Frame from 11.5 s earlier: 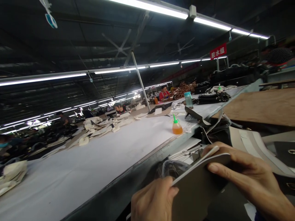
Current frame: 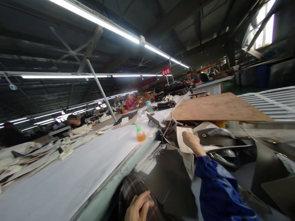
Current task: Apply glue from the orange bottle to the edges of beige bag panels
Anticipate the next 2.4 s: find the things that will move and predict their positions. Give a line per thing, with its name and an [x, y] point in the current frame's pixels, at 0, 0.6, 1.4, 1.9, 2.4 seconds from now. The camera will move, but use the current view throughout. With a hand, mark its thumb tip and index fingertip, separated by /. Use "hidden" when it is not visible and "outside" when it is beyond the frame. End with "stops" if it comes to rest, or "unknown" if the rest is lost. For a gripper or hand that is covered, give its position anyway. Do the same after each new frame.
beige striped bag panel: [184, 140] [181, 130] [98, 189] hidden hidden
orange glue bottle with green nozzle: [141, 136] [141, 136] [141, 136] [140, 135] [119, 151]
right hand: [180, 139]/[181, 135] [178, 138]/[180, 135] [131, 152]/[132, 148] [133, 135]/[135, 132] [109, 151]/[106, 153]

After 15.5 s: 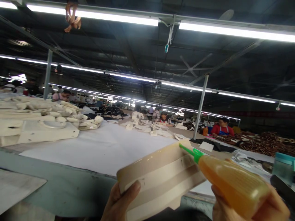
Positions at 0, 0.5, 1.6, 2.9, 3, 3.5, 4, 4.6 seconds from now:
beige striped bag panel: [160, 180] [161, 177] [162, 162] [153, 171] [150, 172] [143, 159] [148, 168] [153, 172]
orange glue bottle with green nozzle: hidden hidden [178, 164] [180, 165] [174, 167] [160, 167] [177, 161] [191, 160]
left hand: [137, 178]/[139, 177] [138, 177]/[140, 174] [159, 166]/[164, 159] [149, 164]/[150, 164] [147, 162]/[148, 161] [145, 163]/[148, 158] [142, 167]/[143, 165] [144, 169]/[139, 165]

